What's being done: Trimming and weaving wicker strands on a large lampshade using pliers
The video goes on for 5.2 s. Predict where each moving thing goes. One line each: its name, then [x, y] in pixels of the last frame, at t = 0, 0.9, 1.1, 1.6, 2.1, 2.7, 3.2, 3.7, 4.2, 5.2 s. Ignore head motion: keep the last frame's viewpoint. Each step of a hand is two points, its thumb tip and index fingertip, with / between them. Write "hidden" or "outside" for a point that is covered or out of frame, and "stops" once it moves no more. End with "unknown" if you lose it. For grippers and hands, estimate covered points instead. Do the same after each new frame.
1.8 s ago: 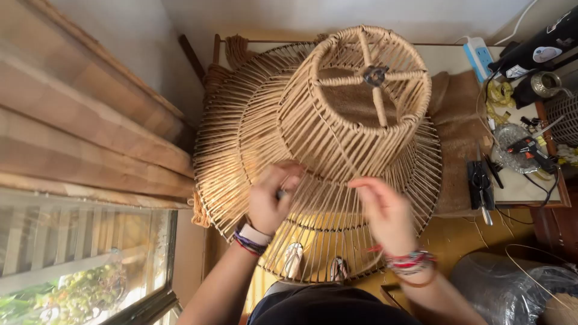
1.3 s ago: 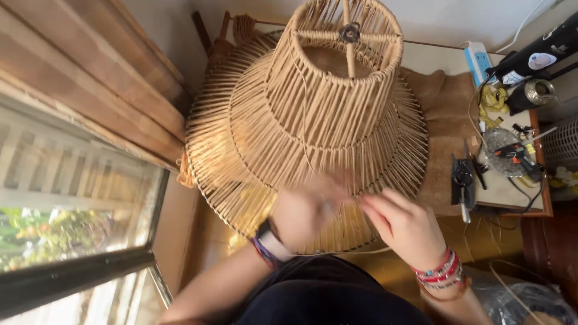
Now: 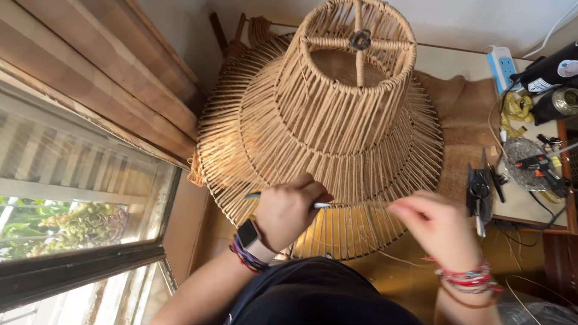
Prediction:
yellow and black needle-nose pliers: [289, 200] [230, 232] [312, 248] [216, 233] [192, 224] [293, 232] [290, 225] [264, 200] [316, 183] [362, 193]
long wicker strand: [361, 206] [355, 206] [359, 243] [327, 202] [310, 184] [323, 221] [325, 216] [290, 160] [288, 106] [328, 134]
left hand: [328, 196]/[321, 199] [265, 210]/[255, 224] [317, 236]/[316, 249] [232, 215]/[243, 207] [215, 195]/[213, 208] [320, 234]/[319, 213] [316, 226]/[322, 214] [275, 160]/[290, 165] [261, 122]/[272, 121] [301, 123]/[313, 116]
right hand: [395, 209]/[391, 207] [437, 233]/[436, 226] [385, 239]/[383, 237] [401, 217]/[404, 215] [399, 190]/[403, 188] [336, 223]/[335, 219] [338, 217]/[337, 213] [299, 234]/[300, 207] [307, 210]/[296, 197] [365, 216]/[373, 192]

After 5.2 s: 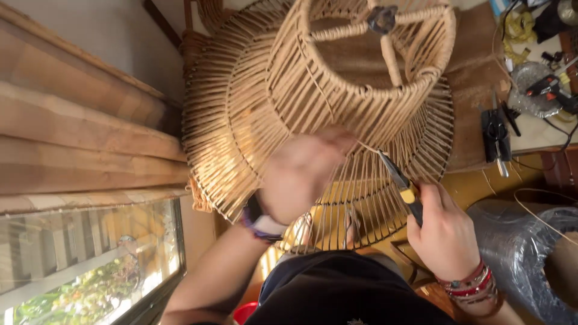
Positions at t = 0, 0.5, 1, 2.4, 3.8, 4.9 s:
yellow and black needle-nose pliers: [406, 191] [387, 162] [443, 168] [432, 139] [475, 94] [415, 160]
long wicker strand: [361, 144] [354, 128] [410, 143] [419, 134] [421, 103] [374, 119]
left hand: [340, 154]/[355, 143] [351, 130]/[347, 128] [415, 155]/[402, 138] [393, 131]/[391, 135] [449, 108]/[425, 87] [413, 77]/[384, 65]
right hand: [416, 215]/[420, 189] [395, 191]/[371, 179] [458, 181]/[454, 164] [456, 163]/[439, 164] [489, 109]/[475, 103] [417, 176]/[414, 168]

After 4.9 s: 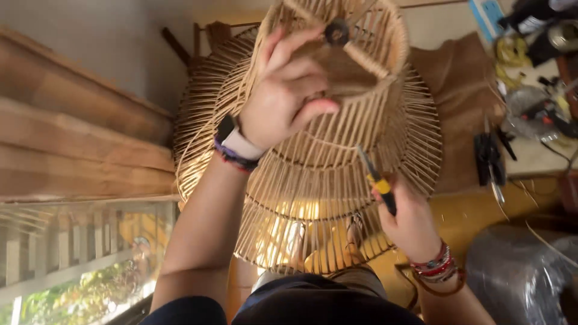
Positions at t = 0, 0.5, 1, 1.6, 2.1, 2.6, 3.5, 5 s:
yellow and black needle-nose pliers: [379, 183] [367, 193] [346, 177] [382, 184] [369, 165] [413, 188] [278, 185] [286, 184]
long wicker strand: [330, 144] [316, 157] [293, 148] [319, 155] [325, 147] [345, 141] [312, 138] [303, 140]
left hand: [339, 111]/[325, 97] [320, 178]/[322, 151] [304, 152]/[303, 153] [337, 161]/[334, 158] [340, 145]/[324, 152] [423, 208]/[416, 160] [286, 182]/[290, 171] [289, 194]/[299, 171]
right hand: [381, 199]/[378, 191] [377, 208]/[368, 188] [360, 202]/[338, 195] [390, 206]/[376, 190] [383, 182]/[372, 175] [405, 205]/[407, 171] [356, 144]/[358, 143] [338, 150]/[343, 150]

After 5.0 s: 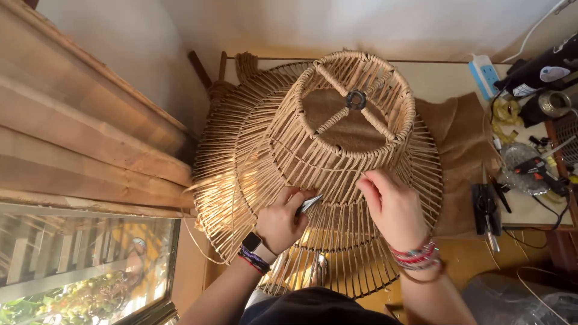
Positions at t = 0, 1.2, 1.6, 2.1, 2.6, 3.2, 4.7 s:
yellow and black needle-nose pliers: [302, 209] [299, 207] [298, 209] [299, 209] [298, 207] [297, 209] [264, 136]
long wicker strand: [325, 169] [349, 170] [361, 169] [339, 170] [333, 167] [338, 169] [325, 164]
left hand: [303, 218]/[315, 197] [297, 210]/[311, 194] [296, 211]/[310, 197] [299, 211]/[308, 196] [300, 215]/[309, 196] [296, 211]/[308, 195] [284, 134]/[293, 132]
right hand: [356, 182]/[361, 182] [447, 180]/[430, 173] [466, 174]/[455, 176] [401, 178]/[406, 180] [387, 172]/[386, 173] [393, 186]/[395, 180] [362, 178]/[371, 178]

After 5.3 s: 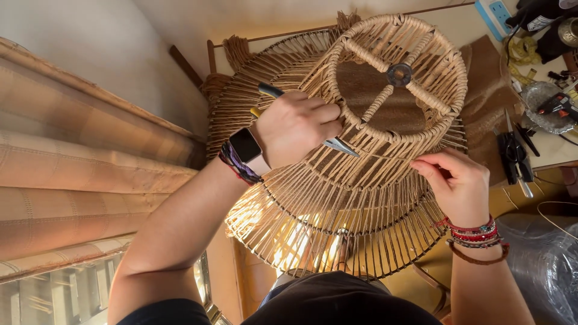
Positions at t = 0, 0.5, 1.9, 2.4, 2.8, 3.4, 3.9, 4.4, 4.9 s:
large wicker lampshade: [345, 146] [345, 146] [345, 146] [345, 146] [345, 146] [345, 146] [345, 146] [341, 148] [335, 140]
yellow and black needle-nose pliers: [307, 122] [315, 174] [289, 98] [288, 106] [310, 144] [323, 160] [342, 168] [300, 166] [287, 118]
long wicker strand: [375, 156] [365, 154] [345, 141] [348, 141] [373, 157] [387, 156] [393, 150] [369, 153] [350, 144]
left hand: [322, 123]/[326, 137] [320, 161]/[334, 151] [327, 115]/[314, 111] [321, 124]/[314, 115] [335, 133]/[346, 135] [361, 153]/[359, 147] [365, 155]/[377, 150] [312, 147]/[322, 114] [311, 112]/[323, 113]
right hand: [414, 163]/[416, 162] [401, 167]/[415, 172] [375, 157]/[378, 159] [380, 162]/[377, 161] [416, 163]/[428, 168] [431, 162]/[425, 165] [435, 156]/[429, 155] [415, 154]/[413, 161] [375, 156]/[384, 154]

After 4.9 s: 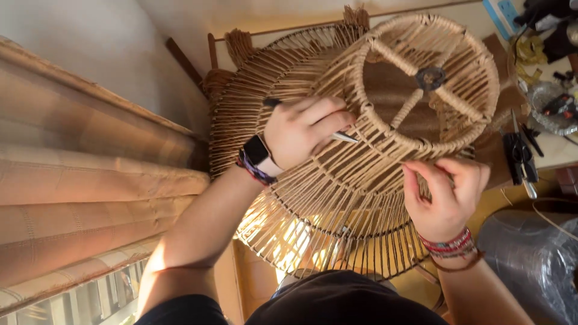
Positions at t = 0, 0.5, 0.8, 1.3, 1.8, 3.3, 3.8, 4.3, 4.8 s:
large wicker lampshade: [354, 146] [354, 146] [354, 146] [354, 146] [357, 147] [354, 148] [364, 151] [376, 155] [391, 163]
yellow and black needle-nose pliers: [312, 123] [314, 119] [323, 125] [327, 189] [323, 182] [321, 115] [363, 163] [371, 178] [391, 184]
long wicker strand: [377, 151] [375, 148] [377, 148] [388, 158] [401, 160] [398, 155] [414, 155] [413, 151] [434, 155]
left hand: [337, 116]/[352, 118] [348, 116]/[356, 123] [342, 118]/[356, 122] [344, 172]/[356, 164] [334, 158]/[344, 118] [348, 96]/[347, 75] [399, 152]/[415, 133] [417, 163]/[427, 138] [427, 162]/[434, 143]
right hand: [403, 163]/[414, 162] [398, 163]/[405, 160] [395, 160]/[405, 160] [445, 166]/[455, 169] [454, 155]/[451, 157] [453, 159]/[467, 170] [445, 153]/[465, 168] [445, 150]/[453, 162] [464, 148]/[475, 154]

